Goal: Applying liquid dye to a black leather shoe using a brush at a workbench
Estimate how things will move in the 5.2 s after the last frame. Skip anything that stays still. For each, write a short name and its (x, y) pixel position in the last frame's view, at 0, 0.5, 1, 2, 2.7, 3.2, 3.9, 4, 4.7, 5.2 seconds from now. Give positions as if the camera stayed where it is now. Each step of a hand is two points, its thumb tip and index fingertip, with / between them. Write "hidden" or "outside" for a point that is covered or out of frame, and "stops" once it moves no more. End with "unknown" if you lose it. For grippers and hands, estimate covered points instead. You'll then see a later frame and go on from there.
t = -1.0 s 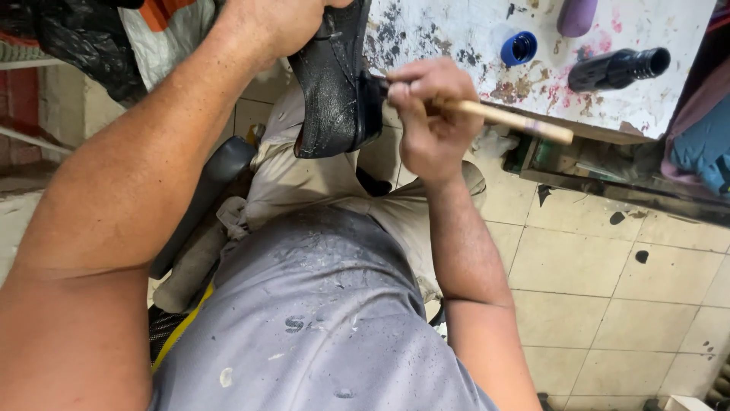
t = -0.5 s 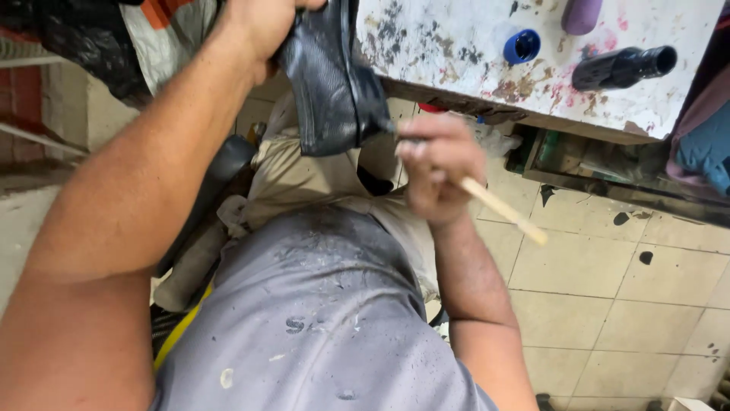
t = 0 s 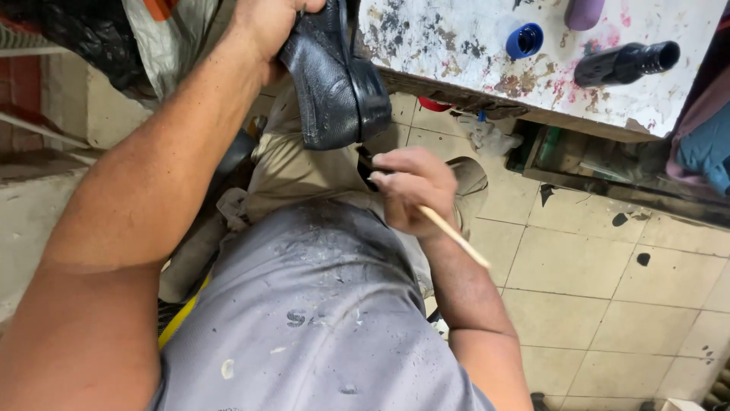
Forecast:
black leather lace-up shoe: (333, 69) (328, 72) (334, 67) (326, 59) (353, 83) (361, 76) (347, 70) (349, 66) (340, 56) (320, 53)
wooden-handled paintbrush: (422, 208) (443, 196) (485, 121) (441, 157) (550, 102) (536, 75) (562, 86) (513, 109) (448, 142) (525, 195)
left hand: (328, 6)/outside (319, 17)/(303, 5) (324, 15)/(307, 0) (284, 111)/(306, 34) (354, 40)/(345, 49) (359, 32)/(346, 39) outside/(334, 22) outside/(329, 12) (294, 40)/(297, 30) (257, 11)/outside
right hand: (373, 179)/(379, 188) (391, 176)/(396, 181) (406, 101)/(417, 107) (411, 164)/(422, 160) (472, 76)/(491, 83) (440, 54)/(449, 65) (464, 51)/(475, 65) (452, 65)/(446, 68) (374, 129)/(389, 143) (447, 165)/(467, 178)

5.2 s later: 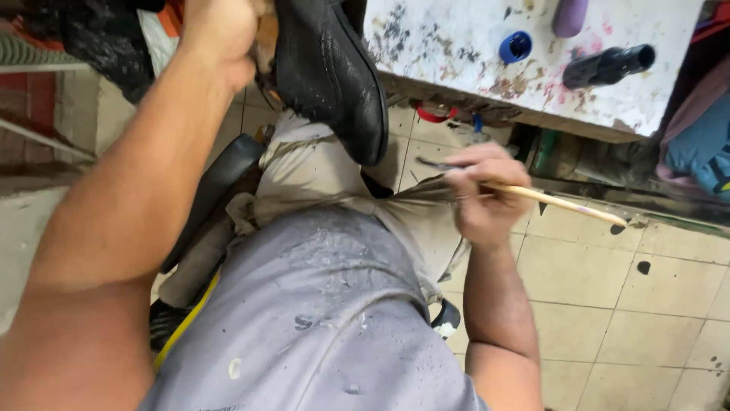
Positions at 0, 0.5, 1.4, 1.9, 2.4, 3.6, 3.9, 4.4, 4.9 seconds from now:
black leather lace-up shoe: (326, 69) (317, 64) (287, 45) (295, 56) (313, 54) stops
wooden-handled paintbrush: (519, 191) (504, 145) (585, 177) (600, 54) (559, 68) outside (563, 3) (473, 129) (532, 90)
left hand: (270, 31)/(266, 14) (244, 32)/(249, 15) (229, 81)/(189, 5) (252, 104)/(206, 41) (274, 90)/(227, 34) (275, 73)/(220, 10) (274, 74)/(217, 9) (271, 75)/(224, 31) (272, 75)/(232, 38)
right hand: (446, 165)/(466, 177) (435, 126)/(437, 135) (542, 143)/(548, 146) (540, 44)/(548, 45) (502, 52)/(514, 51) outside (483, 6)/(496, 16) (413, 107)/(422, 110) (483, 51)/(505, 63)

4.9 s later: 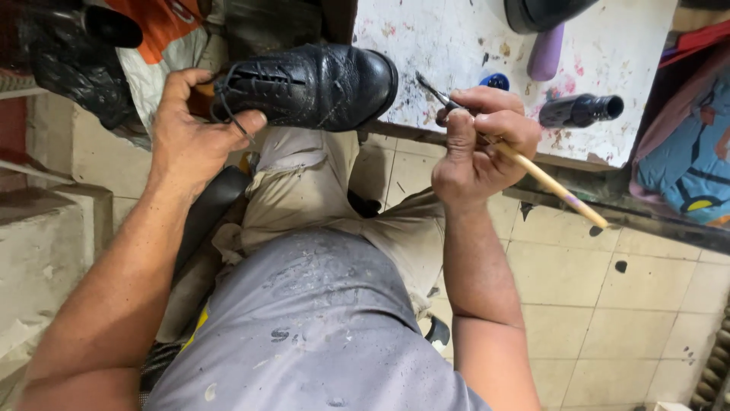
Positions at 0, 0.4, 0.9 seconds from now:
black leather lace-up shoe: (299, 88) (298, 85) (293, 71)
wooden-handled paintbrush: (510, 152) (507, 135) (533, 169)
left hand: (256, 115)/(214, 80) (256, 117)/(203, 54) (272, 97)/(222, 96)
right hand: (463, 113)/(484, 125) (446, 105)/(467, 114) (473, 144)/(494, 147)

